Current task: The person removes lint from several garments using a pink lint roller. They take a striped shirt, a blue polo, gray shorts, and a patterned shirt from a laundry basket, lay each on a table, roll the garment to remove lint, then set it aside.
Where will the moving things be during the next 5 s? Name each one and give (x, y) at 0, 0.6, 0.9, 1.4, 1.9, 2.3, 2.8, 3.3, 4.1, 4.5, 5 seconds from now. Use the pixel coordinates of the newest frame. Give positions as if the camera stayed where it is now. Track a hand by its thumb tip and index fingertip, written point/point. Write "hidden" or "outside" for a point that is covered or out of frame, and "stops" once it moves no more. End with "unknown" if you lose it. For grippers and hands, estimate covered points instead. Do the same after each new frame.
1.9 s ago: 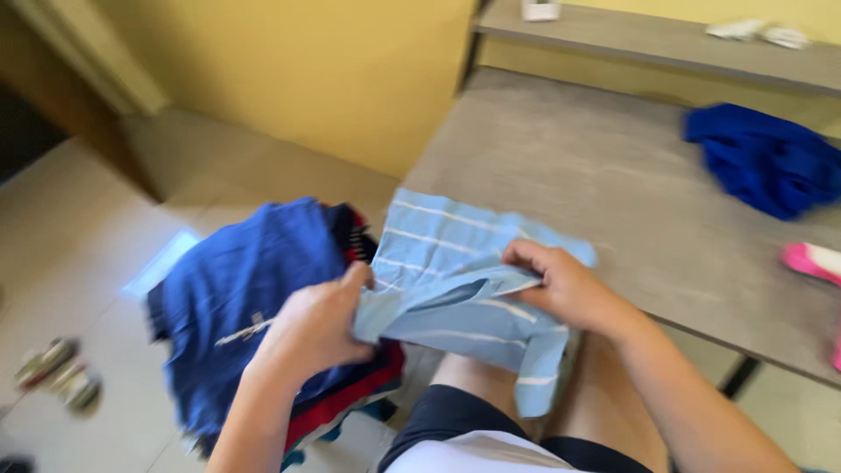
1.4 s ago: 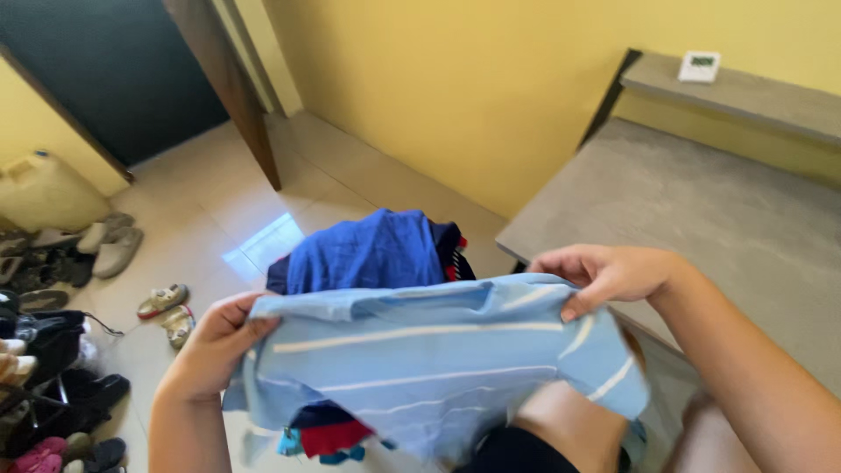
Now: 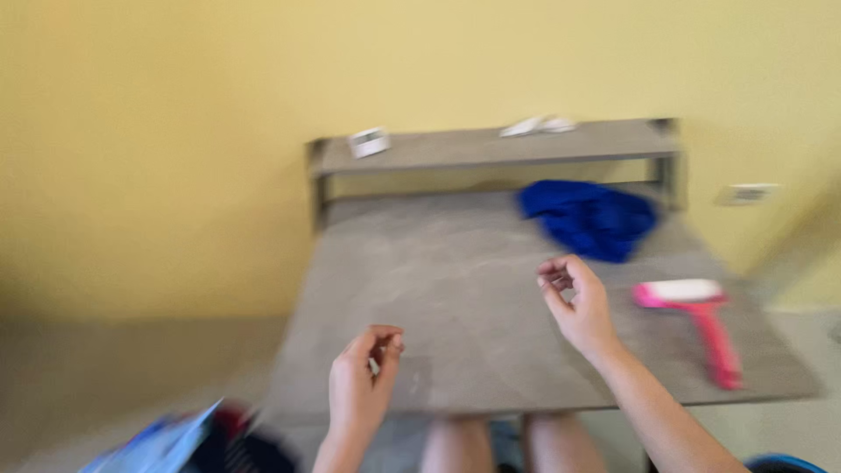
royal blue polo shirt: (589, 218) (595, 209) (578, 202) (467, 279) (458, 298) (499, 334) (475, 303) (575, 244) (586, 284) (575, 291) (532, 281)
left hand: (395, 341)/(393, 335) (574, 229)/(558, 217) (482, 170)/(488, 176) (361, 222)/(336, 210) (418, 292)/(392, 284) (427, 312)/(432, 288) (445, 303)/(436, 288) (393, 62)/(390, 52) (434, 43)/(436, 29) (452, 102)/(465, 121) (422, 174)/(428, 169)
right hand: (541, 281)/(544, 271) (613, 227)/(620, 217) (718, 166)/(711, 166) (616, 278)/(600, 280) (439, 263)/(430, 258) (454, 283)/(419, 281) (512, 176)/(509, 158) (661, 170)/(649, 130) outside (711, 116)/(667, 122) (597, 160)/(586, 159)

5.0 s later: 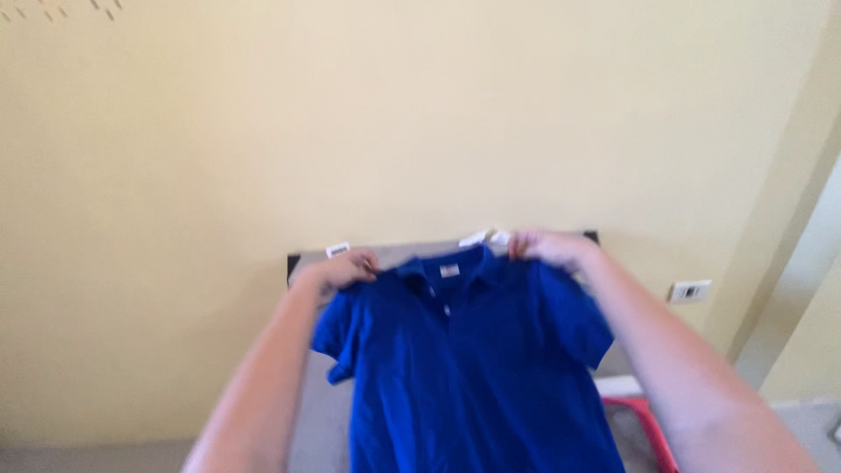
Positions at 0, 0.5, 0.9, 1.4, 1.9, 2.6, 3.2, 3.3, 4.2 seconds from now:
royal blue polo shirt: (473, 368) (478, 404) (481, 405) (459, 393) (483, 399) (483, 399) (471, 416) (480, 419) (479, 407)
pink lint roller: (631, 402) (631, 402) (631, 402) (626, 360) (533, 291) (567, 308) (456, 290) (436, 304) (380, 322)
left hand: (374, 278)/(379, 273) (398, 307)/(412, 293) (491, 332)/(488, 305) (557, 330)/(557, 329) (478, 308)/(479, 294) (474, 314)/(475, 295) (371, 319)/(347, 315) (364, 330)/(338, 326) (441, 355)/(418, 324)
right hand: (515, 257)/(506, 257) (509, 288)/(488, 280) (586, 318)/(595, 302) (642, 382)/(654, 385) (547, 281)/(558, 299) (580, 300)/(602, 312) (478, 302)/(476, 284) (456, 314)/(453, 298) (394, 320)/(387, 313)

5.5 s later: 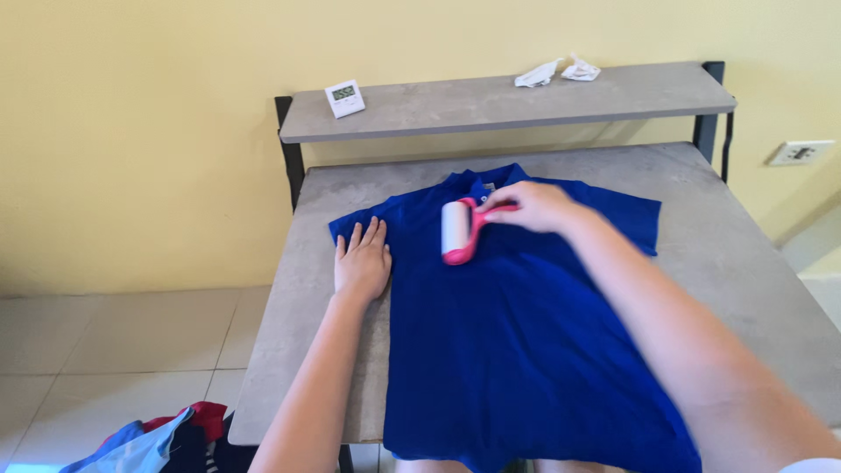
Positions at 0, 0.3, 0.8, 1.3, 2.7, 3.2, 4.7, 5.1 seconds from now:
pink lint roller: (467, 226) (539, 211) (589, 239) (510, 255) (448, 353) (630, 350) (454, 371) (624, 367)
left hand: (385, 248)/(380, 221) (390, 255)/(380, 229) (482, 268)/(463, 227) (405, 278)/(411, 253) (400, 353)/(406, 317) (398, 354)/(403, 320) (399, 379)/(407, 341) (398, 377)/(406, 344)
right hand: (486, 222)/(481, 211) (568, 204)/(556, 196) (619, 237)/(610, 226) (541, 253)/(530, 239) (475, 351)/(463, 333) (674, 355)/(657, 337) (468, 365)/(503, 365) (652, 369)/(670, 363)

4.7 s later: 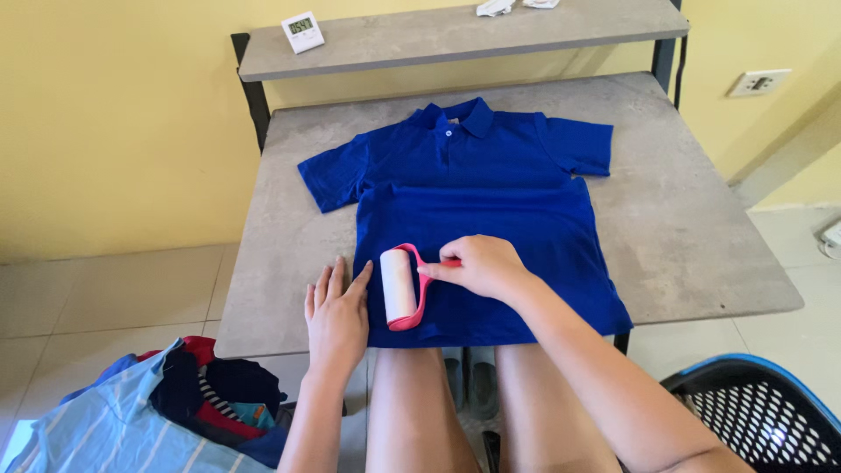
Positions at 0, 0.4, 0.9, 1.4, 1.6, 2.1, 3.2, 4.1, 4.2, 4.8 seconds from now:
royal blue polo shirt: (473, 221) (473, 221) (478, 236) (454, 250) (442, 266) (402, 313) (493, 229) (497, 241) stops
pink lint roller: (410, 282) (567, 273) (653, 217) (616, 199) (572, 220) (722, 117) (589, 20) (373, 155) (382, 156) (568, 151)
left hand: (361, 296)/(367, 262) (358, 293)/(366, 264) (567, 354)/(557, 293) (448, 318)/(433, 297) (315, 323)/(313, 313) (189, 217)/(215, 220) (334, 149)/(341, 124) (347, 176)/(352, 152) (343, 179)/(352, 154) (339, 180)/(346, 155)
right hand: (422, 274)/(456, 276) (589, 270)/(609, 267) (678, 244)/(685, 252) (592, 277)/(621, 231) (579, 295)/(602, 249) (722, 201)/(704, 171) (595, 77)/(614, 52) (378, 141)/(410, 154) (389, 143)/(424, 155) (585, 139)/(621, 146)

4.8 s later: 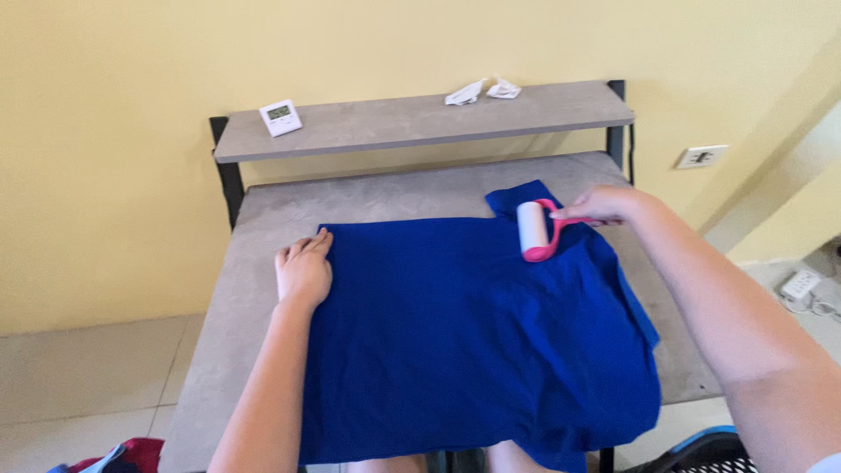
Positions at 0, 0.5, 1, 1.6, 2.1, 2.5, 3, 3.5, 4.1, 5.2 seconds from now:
pink lint roller: (543, 227) (550, 202) (339, 289) (530, 275) (592, 261) (378, 345) (404, 353) (644, 346) (408, 343) (338, 331)
left hand: (320, 258)/(328, 233) (316, 268)/(315, 242) (309, 301)/(318, 274) (310, 304)/(317, 279) (305, 309)/(311, 284) (315, 368)/(319, 336) (304, 375)/(313, 342) (304, 371)/(312, 342) (440, 444)/(429, 381) (325, 435)/(322, 418)
right hand: (557, 217)/(591, 224) (573, 197)/(589, 207) (348, 275)/(374, 281) (544, 264)/(575, 273) (613, 252)/(626, 269) (395, 334)/(423, 339) (419, 346)/(441, 343) (669, 339)/(705, 358) (442, 358)/(427, 331) (373, 321)/(373, 308)

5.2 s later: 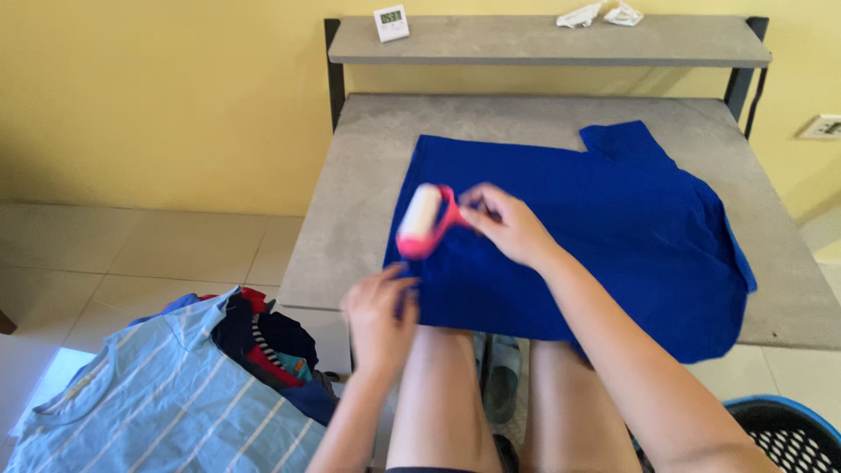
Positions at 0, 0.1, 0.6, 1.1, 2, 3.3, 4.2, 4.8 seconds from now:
royal blue polo shirt: (572, 236) (572, 236) (572, 236) (572, 236) (524, 191) (513, 198) outside outside
pink lint roller: (430, 219) (445, 263) (547, 314) (724, 281) (630, 183) (782, 230) (793, 295) hidden
left hand: (412, 297)/(412, 282) (392, 301)/(390, 284) (392, 308)/(399, 282) (456, 281)/(445, 253) (473, 232)/(446, 193) (626, 242)/(615, 229) (65, 469)/(104, 449) outside
right hand: (463, 215)/(463, 206) (475, 256)/(476, 249) (559, 303)/(563, 296) (746, 303)/(738, 307) (626, 199)/(632, 218) (744, 257)/(777, 250) (459, 431)/(430, 403) (188, 237)/(173, 234)

